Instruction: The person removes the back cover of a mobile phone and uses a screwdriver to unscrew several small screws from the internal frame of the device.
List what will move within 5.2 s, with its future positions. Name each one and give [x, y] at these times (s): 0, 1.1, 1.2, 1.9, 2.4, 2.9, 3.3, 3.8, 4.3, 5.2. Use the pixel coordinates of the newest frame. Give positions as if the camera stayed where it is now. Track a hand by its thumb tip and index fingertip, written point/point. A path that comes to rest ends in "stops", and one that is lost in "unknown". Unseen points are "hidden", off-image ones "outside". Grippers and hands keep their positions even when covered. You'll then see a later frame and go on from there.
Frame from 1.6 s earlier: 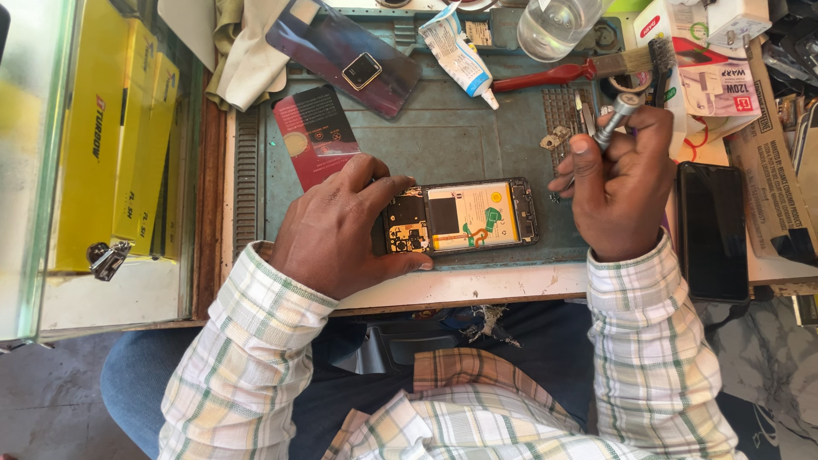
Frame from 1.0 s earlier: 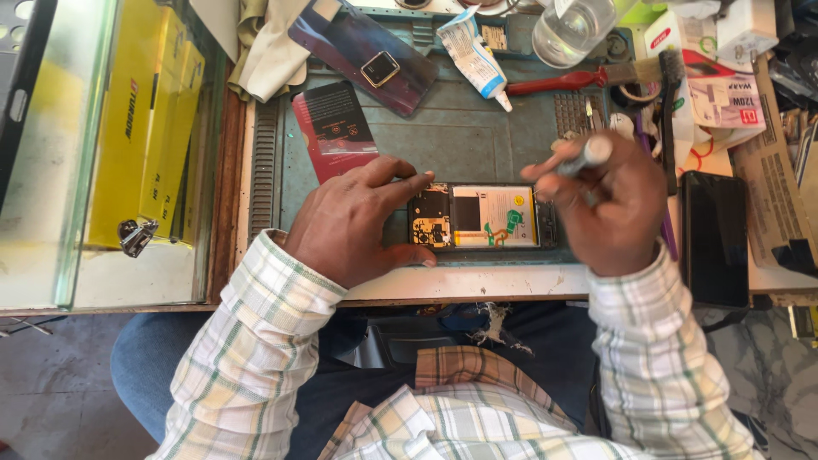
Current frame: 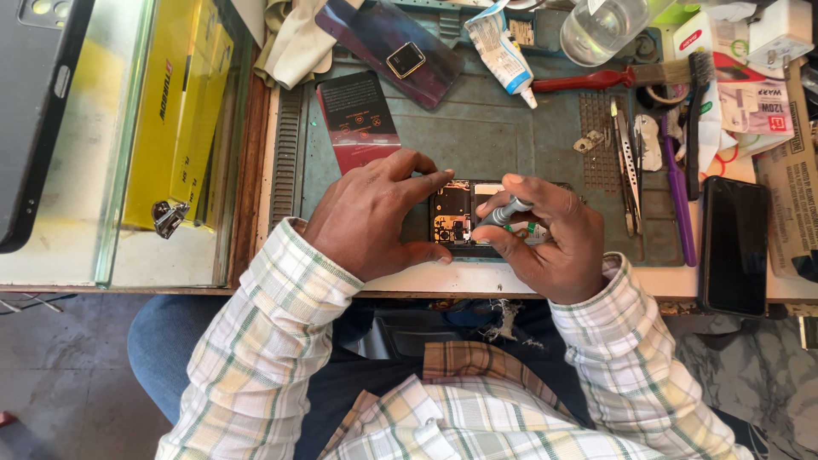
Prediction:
silver precision screwdriver: [498, 215] [506, 220] [504, 216] [506, 217] [507, 215] [506, 212] [507, 222] [505, 217] [506, 211] [627, 159]
right hand: [482, 236]/[510, 179] [479, 233]/[504, 186] [493, 227]/[500, 185] [488, 240]/[507, 192] [499, 232]/[506, 184] [506, 230]/[508, 182] [525, 212]/[499, 194] [524, 209]/[505, 187] [477, 231]/[507, 171] [610, 160]/[634, 148]

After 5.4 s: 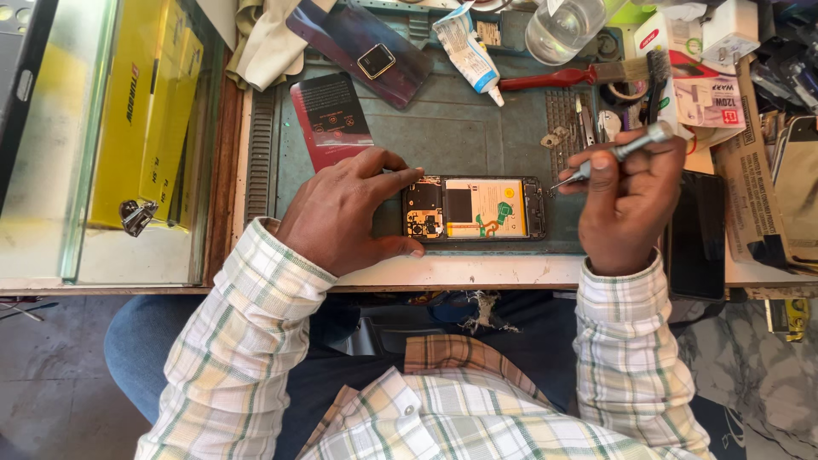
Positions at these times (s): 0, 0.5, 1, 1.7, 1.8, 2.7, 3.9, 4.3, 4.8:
silver precision screwdriver: [613, 156] [608, 155] [610, 153] [617, 153] [616, 154] [603, 153] [476, 181] stops
right hand: [598, 151]/[620, 146] [592, 144]/[613, 149] [595, 145]/[612, 147] [608, 145]/[623, 148] [607, 146]/[620, 149] [576, 158]/[610, 149] [452, 201]/[479, 147] [458, 200]/[462, 148] [457, 186]/[463, 151]

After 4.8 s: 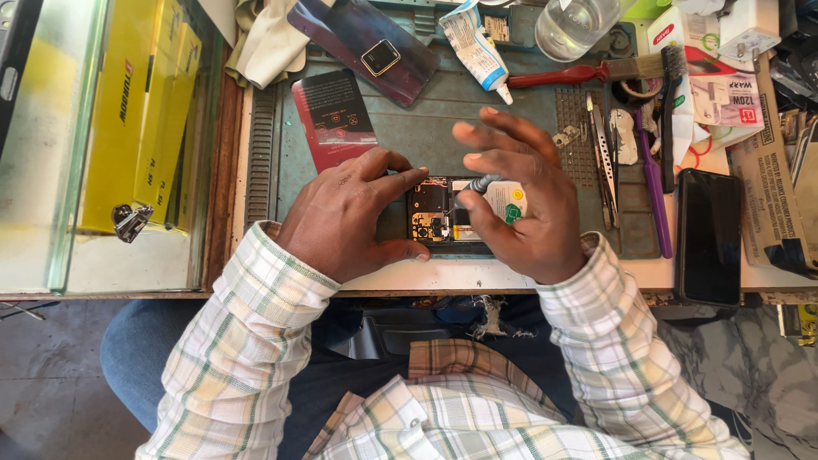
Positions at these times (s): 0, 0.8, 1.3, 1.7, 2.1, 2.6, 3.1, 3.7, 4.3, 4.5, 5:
silver precision screwdriver: [481, 184] [472, 188] [475, 198] [475, 192] [473, 193] [474, 190] [475, 187] [487, 181] [640, 152] [639, 153] [630, 153]
right hand: [463, 189]/[470, 154] [481, 196]/[466, 156] [481, 193]/[464, 171] [490, 192]/[467, 162] [464, 209]/[469, 166] [476, 200]/[469, 165] [479, 195]/[471, 158] [476, 202]/[514, 121] [626, 148]/[647, 139] [626, 148]/[645, 142] [618, 146]/[635, 146]

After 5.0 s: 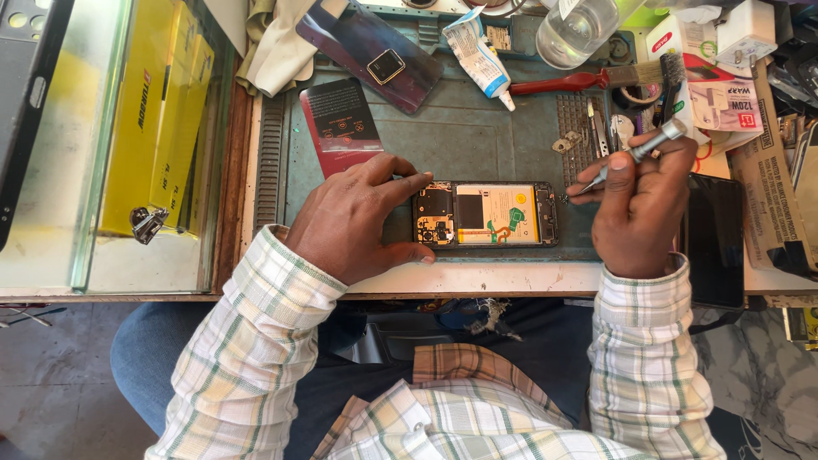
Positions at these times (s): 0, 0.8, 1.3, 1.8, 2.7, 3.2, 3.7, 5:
silver precision screwdriver: [631, 157] [611, 153] [613, 151] [608, 144] [484, 150] [483, 154] [484, 154] [480, 149]
right hand: [619, 151]/[636, 150] [592, 157]/[606, 164] [593, 156]/[607, 157] [575, 148]/[601, 134] [461, 167]/[485, 98] [461, 171]/[480, 103] [461, 169]/[473, 109] [478, 165]/[464, 111]

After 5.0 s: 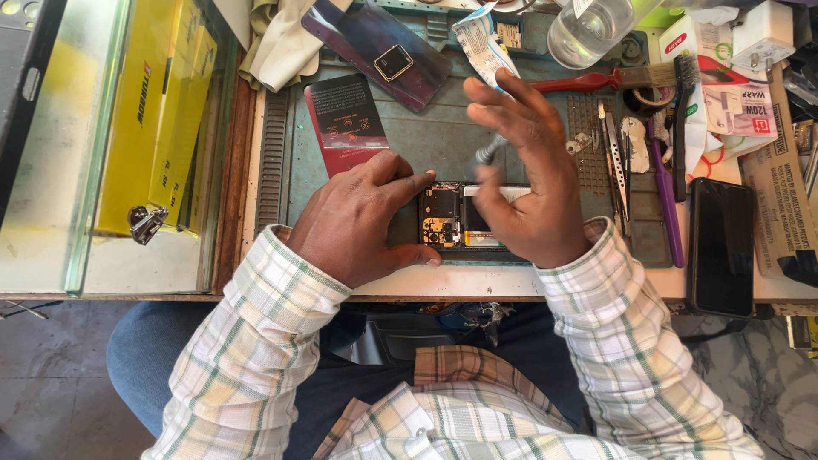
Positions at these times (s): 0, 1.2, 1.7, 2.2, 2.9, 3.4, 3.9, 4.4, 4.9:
silver precision screwdriver: [488, 151] [491, 148] [490, 151] [490, 154] [503, 149] [647, 141] [655, 174] [624, 177] [474, 219]
left hand: [430, 270]/[428, 175] [429, 269]/[428, 176] [428, 267]/[428, 175] [429, 270]/[426, 177] [429, 268]/[429, 175] [431, 267]/[428, 177] [433, 267]/[432, 175] [427, 268]/[427, 173] [421, 255]/[429, 175]
right hand: [486, 166]/[474, 112] [479, 160]/[481, 103] [489, 162]/[481, 109] [503, 162]/[470, 114] [496, 163]/[530, 87] [633, 141]/[654, 117] [640, 167]/[652, 169] [604, 173]/[638, 159] [451, 238]/[481, 171]

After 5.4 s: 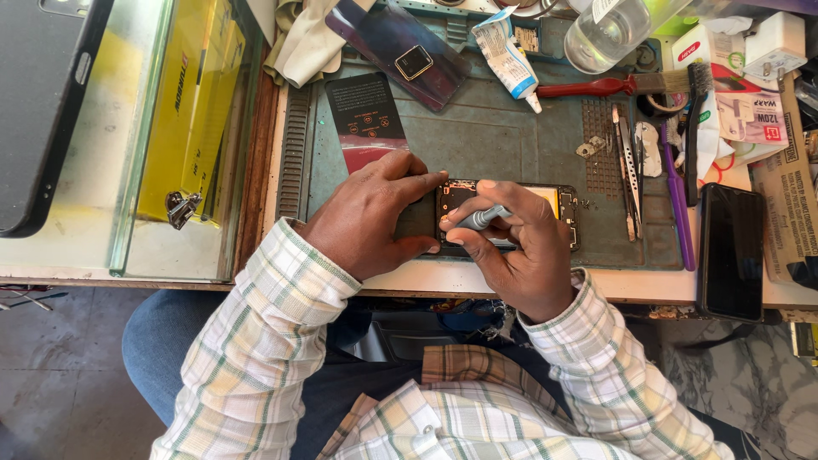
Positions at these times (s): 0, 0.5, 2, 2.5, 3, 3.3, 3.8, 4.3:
right hand: [454, 238]/[485, 179] [449, 238]/[479, 193] [444, 243]/[464, 179] [464, 229]/[468, 169] [480, 233]/[478, 174] [464, 226]/[466, 178] [465, 229]/[459, 190] [464, 225]/[466, 177]

